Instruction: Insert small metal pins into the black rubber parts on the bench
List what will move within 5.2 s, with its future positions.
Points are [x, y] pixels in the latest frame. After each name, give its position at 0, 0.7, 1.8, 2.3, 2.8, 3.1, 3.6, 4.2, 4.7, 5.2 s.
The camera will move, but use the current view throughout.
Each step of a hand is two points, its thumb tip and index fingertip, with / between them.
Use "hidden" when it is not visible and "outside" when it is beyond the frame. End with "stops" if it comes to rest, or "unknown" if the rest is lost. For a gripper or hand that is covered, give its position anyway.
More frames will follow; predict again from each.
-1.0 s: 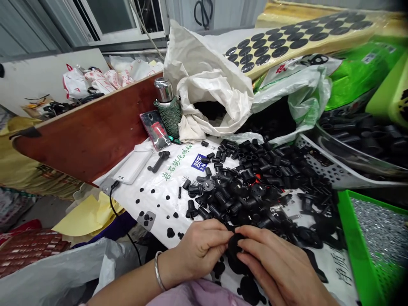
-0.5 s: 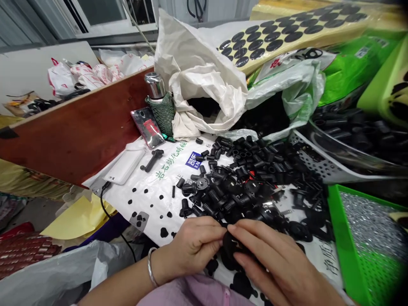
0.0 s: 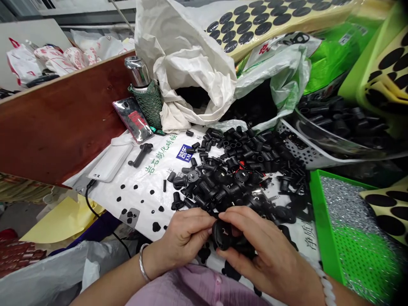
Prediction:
black rubber disc with metal pin: [221, 235] [219, 231] hidden hidden [258, 215] [244, 222] [233, 232] [230, 233] [227, 233] [232, 223]
black cylindrical sleeve: hidden hidden hidden hidden [195, 156] [215, 205] [220, 227] [220, 229] [217, 231] [221, 222]
left hand: [210, 228]/[222, 233] [210, 227]/[222, 225] [179, 169]/[181, 165] [184, 155]/[184, 152] [193, 160]/[196, 154] [212, 208]/[223, 199] [220, 230]/[230, 223] [216, 229]/[229, 232] [215, 231]/[223, 232] [220, 224]/[230, 218]
right hand: [226, 241]/[220, 218] [235, 232]/[224, 225] unknown

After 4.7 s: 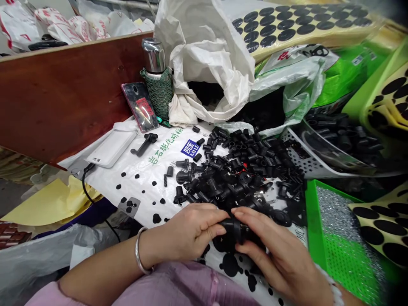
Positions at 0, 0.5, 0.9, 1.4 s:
black rubber disc with metal pin: [237, 229] [241, 220] [238, 219] [239, 216]
black cylindrical sleeve: [226, 227] [230, 219] [227, 218] [227, 214]
left hand: [225, 227]/[230, 228] [229, 221]/[238, 216] [228, 220]/[235, 215] [229, 217]/[235, 218]
right hand: [246, 241]/[238, 214] [245, 232]/[239, 204] [242, 229]/[236, 201] [242, 227]/[238, 200]

